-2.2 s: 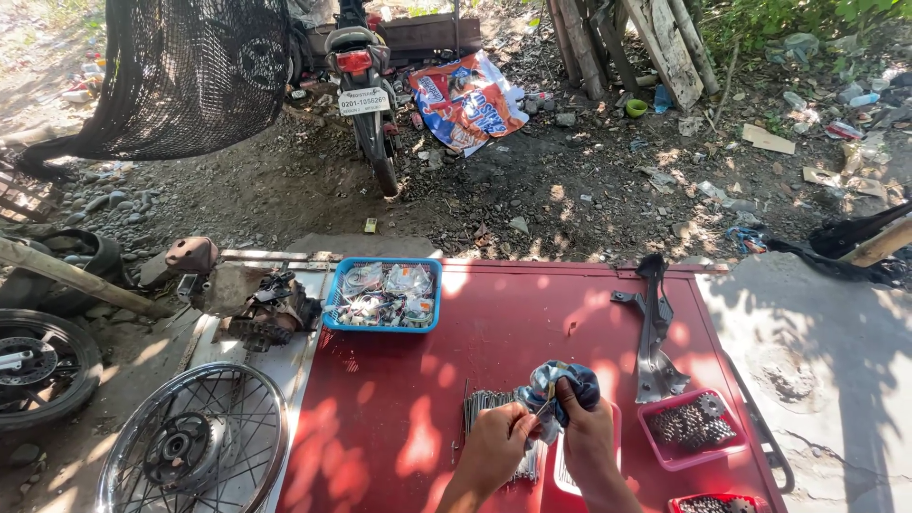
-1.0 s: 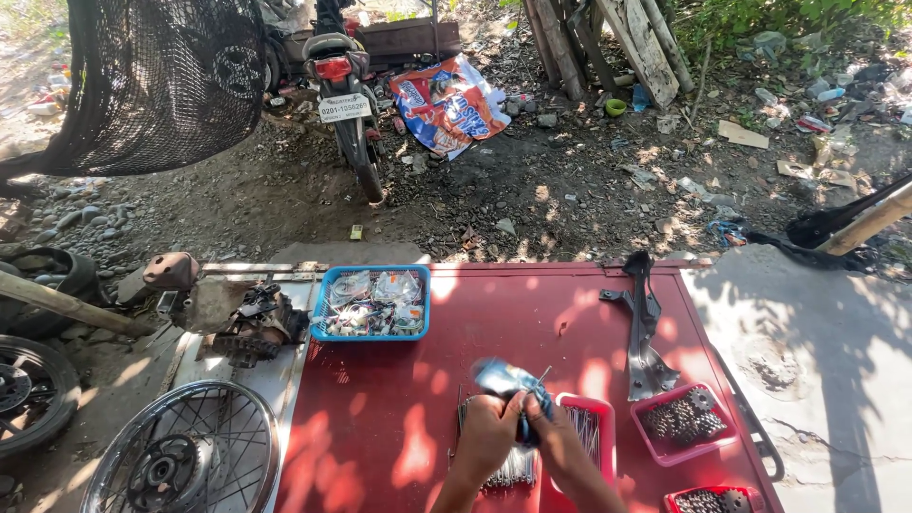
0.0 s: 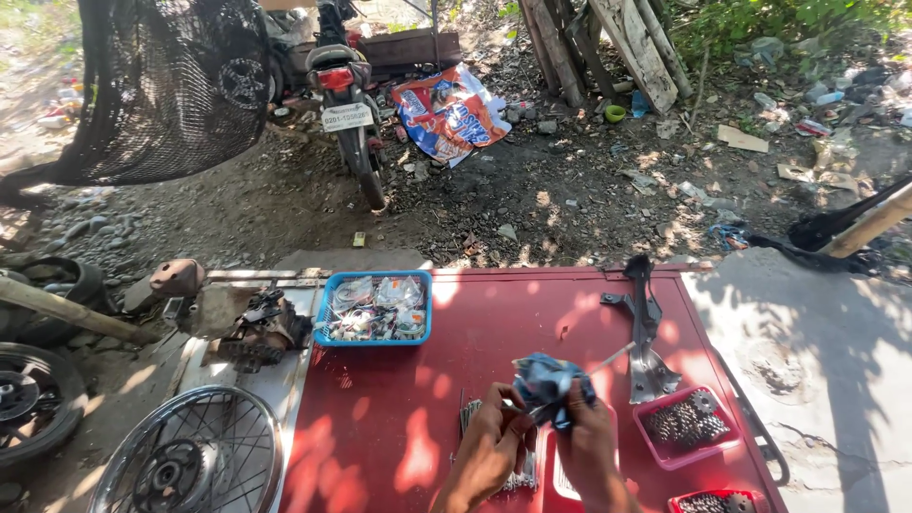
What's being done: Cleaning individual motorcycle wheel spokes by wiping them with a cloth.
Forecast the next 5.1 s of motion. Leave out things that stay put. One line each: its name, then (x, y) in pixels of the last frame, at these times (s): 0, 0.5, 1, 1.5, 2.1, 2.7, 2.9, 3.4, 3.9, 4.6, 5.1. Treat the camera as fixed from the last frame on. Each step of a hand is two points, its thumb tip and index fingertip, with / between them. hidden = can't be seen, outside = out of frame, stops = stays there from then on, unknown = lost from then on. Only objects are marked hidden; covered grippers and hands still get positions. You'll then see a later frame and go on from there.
blue cloth rag: (549, 386) (534, 398) (527, 450) (541, 445) (517, 471) (555, 410) (574, 407) (519, 460) (549, 417) (552, 408) (539, 407)
metal wheel spoke: (577, 378) (561, 383) (530, 371) (468, 406) (487, 412) (524, 421) (545, 419) (516, 427) (529, 425) (538, 422) (533, 411)
left hand: (526, 417)/(523, 405) (527, 422)/(529, 406) (497, 400)/(503, 389) (504, 406)/(488, 423) (497, 408)/(493, 413) (425, 425)/(422, 407) (404, 417)/(407, 400) (513, 426)/(505, 451) (523, 437)/(515, 433) (521, 435)/(523, 448) (521, 424)/(525, 438)
right hand: (575, 389)/(572, 367) (549, 400)/(523, 402) (556, 411)/(539, 418) (519, 422)/(523, 446) (535, 429)/(521, 433) (548, 406)/(553, 430) (567, 391)/(560, 409) (536, 427)/(531, 430) (541, 415)/(551, 443) (577, 393)/(563, 378) (547, 398)/(550, 385)

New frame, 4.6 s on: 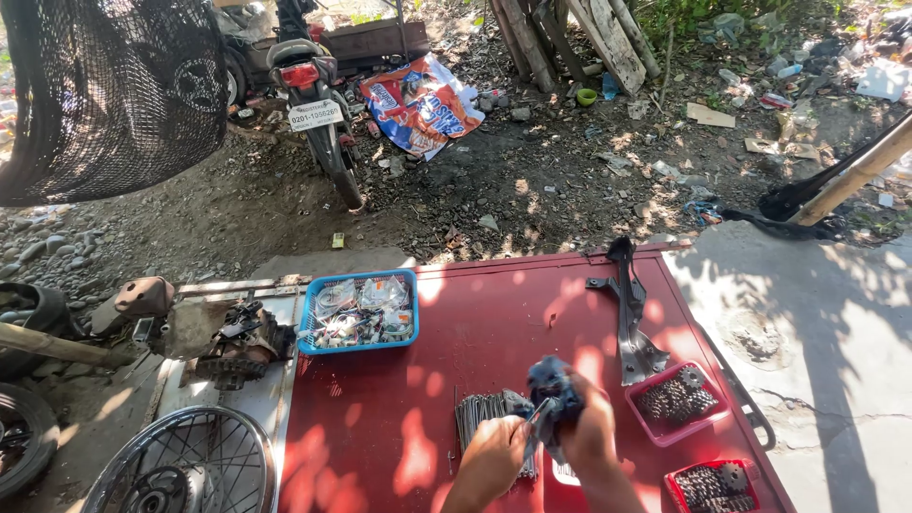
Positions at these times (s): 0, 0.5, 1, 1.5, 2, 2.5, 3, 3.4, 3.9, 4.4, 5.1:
blue cloth rag: (551, 395) (539, 396) (549, 425) (554, 409) (535, 438) (545, 411) (559, 467) (558, 400) (563, 433) (555, 403) (509, 396)
metal wheel spoke: (539, 410) (534, 400) (514, 408) (500, 407) (488, 406) (550, 402) (505, 416) (541, 412) (533, 401) (521, 394) (532, 387)
left hand: (524, 425)/(527, 437) (523, 414)/(528, 428) (519, 400)/(516, 428) (550, 433)/(533, 403) (501, 401)/(497, 405) (537, 431)/(534, 411) (484, 417)/(479, 415) (513, 432)/(516, 458) (501, 419)/(496, 439) (505, 415)/(513, 421) (516, 424)/(519, 444)
right hand: (575, 378)/(559, 364) (546, 386)/(548, 373) (564, 383)/(551, 400) (567, 374)/(559, 396) (541, 396)/(545, 417) (573, 371)/(560, 391) (537, 409)/(540, 431) (580, 359)/(566, 377) (575, 368)/(564, 387) (578, 363)/(555, 368) (544, 383)/(527, 383)

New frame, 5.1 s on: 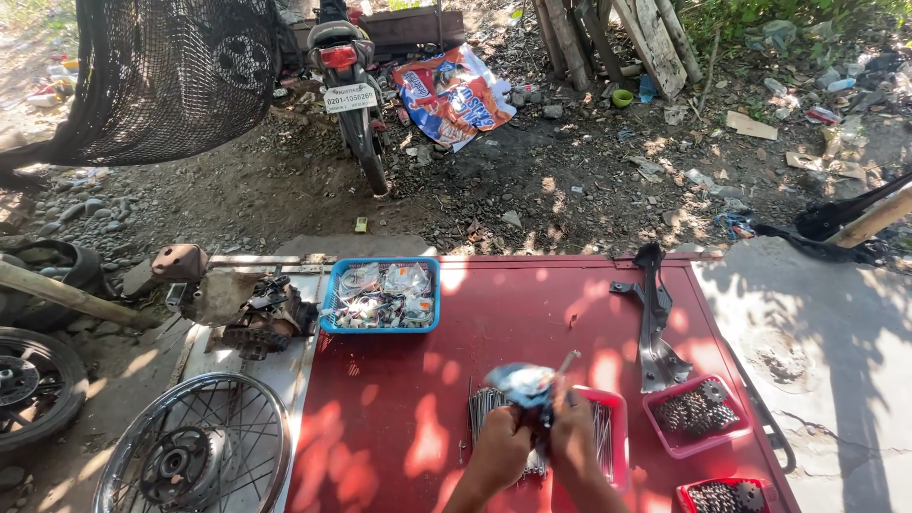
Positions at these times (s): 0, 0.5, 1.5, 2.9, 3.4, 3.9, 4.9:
blue cloth rag: (524, 392) (534, 388) (548, 393) (612, 399) (641, 460) (610, 477) outside
metal wheel spoke: (549, 385) (547, 398) (546, 412) (592, 407) (613, 420) (601, 436) (563, 478)
left hand: (531, 420)/(533, 440) (525, 415)/(532, 446) (526, 408)/(527, 437) (553, 395)/(553, 431) (573, 405)/(580, 430) (574, 425)/(570, 454) outside
right hand: (561, 382)/(544, 380) (576, 374)/(554, 377) (572, 387)/(558, 384) (621, 401)/(618, 394) (622, 442)/(614, 437) (625, 465)/(632, 441) outside

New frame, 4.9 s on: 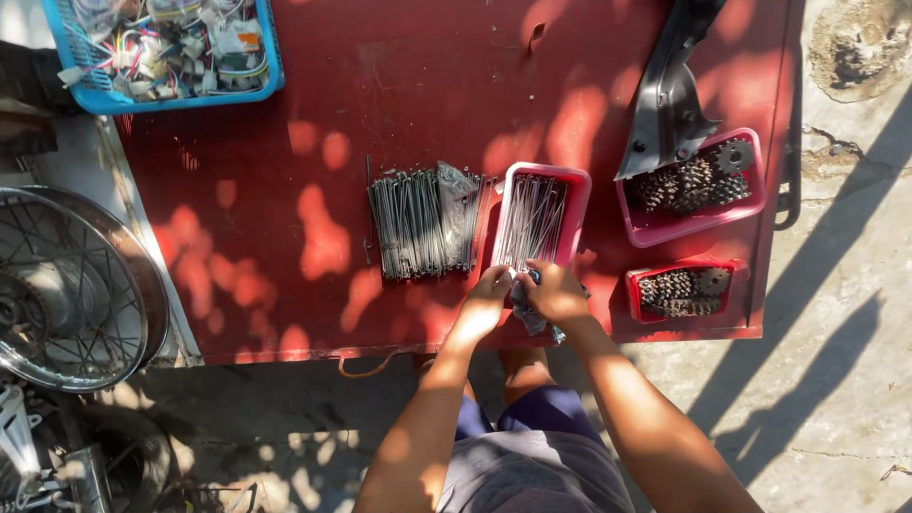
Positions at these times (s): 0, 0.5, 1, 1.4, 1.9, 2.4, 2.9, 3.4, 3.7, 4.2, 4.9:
blue cloth rag: (529, 302) (498, 292) (478, 305) (471, 299) (460, 293) (465, 295) (456, 303) (450, 323) (528, 228) (461, 250) (519, 204)
metal wheel spoke: hidden hidden hidden hidden hidden (442, 239) (426, 203) (384, 183) (396, 180) (498, 210) (544, 212)
left hand: (510, 275)/(508, 271) (472, 287)/(482, 292) (452, 292)/(450, 274) (456, 291)/(453, 269) (440, 271)/(448, 286) (453, 271)/(461, 279) (432, 253)/(448, 246) (394, 214)/(416, 237) (388, 221)/(420, 243) (452, 263)/(463, 284) (472, 316)/(468, 349)
right hand: (520, 281)/(525, 271) (481, 293)/(493, 286) (465, 310)/(457, 275) (457, 303)/(448, 267) (455, 303)/(457, 279) (454, 313)/(453, 285) (453, 318)/(446, 303) (461, 327)/(443, 290) (554, 237)/(549, 199) (469, 279)/(457, 247) (556, 218)/(527, 203)

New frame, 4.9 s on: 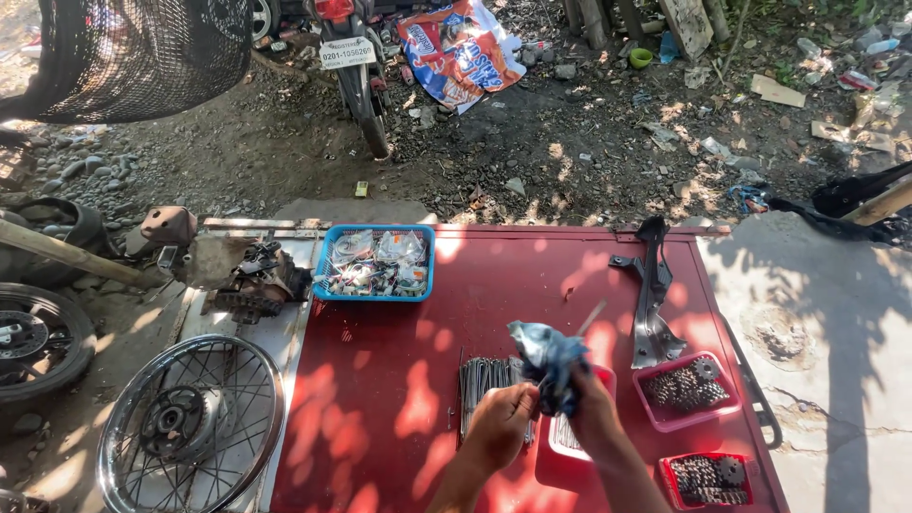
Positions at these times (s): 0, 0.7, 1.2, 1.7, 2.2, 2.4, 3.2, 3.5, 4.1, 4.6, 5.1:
blue cloth rag: (550, 361) (530, 371) (526, 369) (534, 373) (542, 370) (532, 375) (543, 366) (594, 344) (548, 368) (549, 371) (547, 377)
metal wheel spoke: (566, 346) (566, 362) (564, 345) (574, 358) (570, 350) (566, 354) (575, 348) (567, 363) (557, 364) (586, 354) (555, 375)
left hand: (534, 391)/(530, 421) (515, 369)/(526, 388) (515, 382)/(524, 377) (522, 382)/(534, 373) (534, 383)/(534, 397) (520, 385)/(517, 406) (532, 380)/(529, 403) (528, 385)/(523, 409) (529, 390)/(531, 390) (522, 395)/(523, 402) (511, 399)/(519, 405)
right hand: (573, 367)/(555, 362) (537, 398)/(528, 385) (538, 393)/(533, 380) (545, 392)/(538, 379) (556, 379)/(549, 374) (543, 385)/(534, 376) (551, 379)/(547, 373) (592, 363)/(584, 354) (562, 381)/(553, 360) (562, 372)/(549, 371) (569, 377)/(553, 359)

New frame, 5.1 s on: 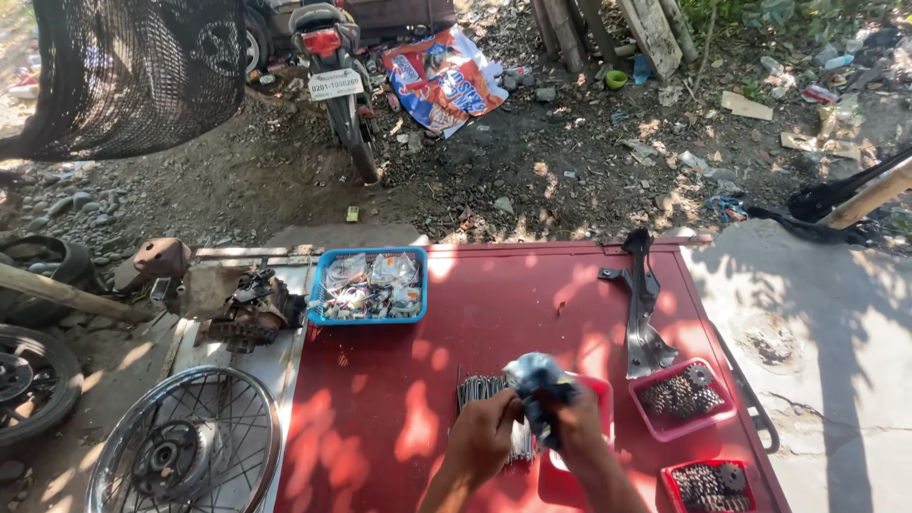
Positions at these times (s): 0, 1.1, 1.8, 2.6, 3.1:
blue cloth rag: (542, 390) (556, 383) (537, 389) (547, 382) (560, 371)
left hand: (507, 413)/(515, 419) (523, 404)/(524, 411) (517, 421)/(528, 417) (526, 408)/(533, 416) (504, 404)/(506, 421)
right hand: (562, 389)/(546, 372) (554, 390)/(550, 385) (540, 392)/(538, 399) (562, 384)/(555, 390) (574, 369)/(566, 379)

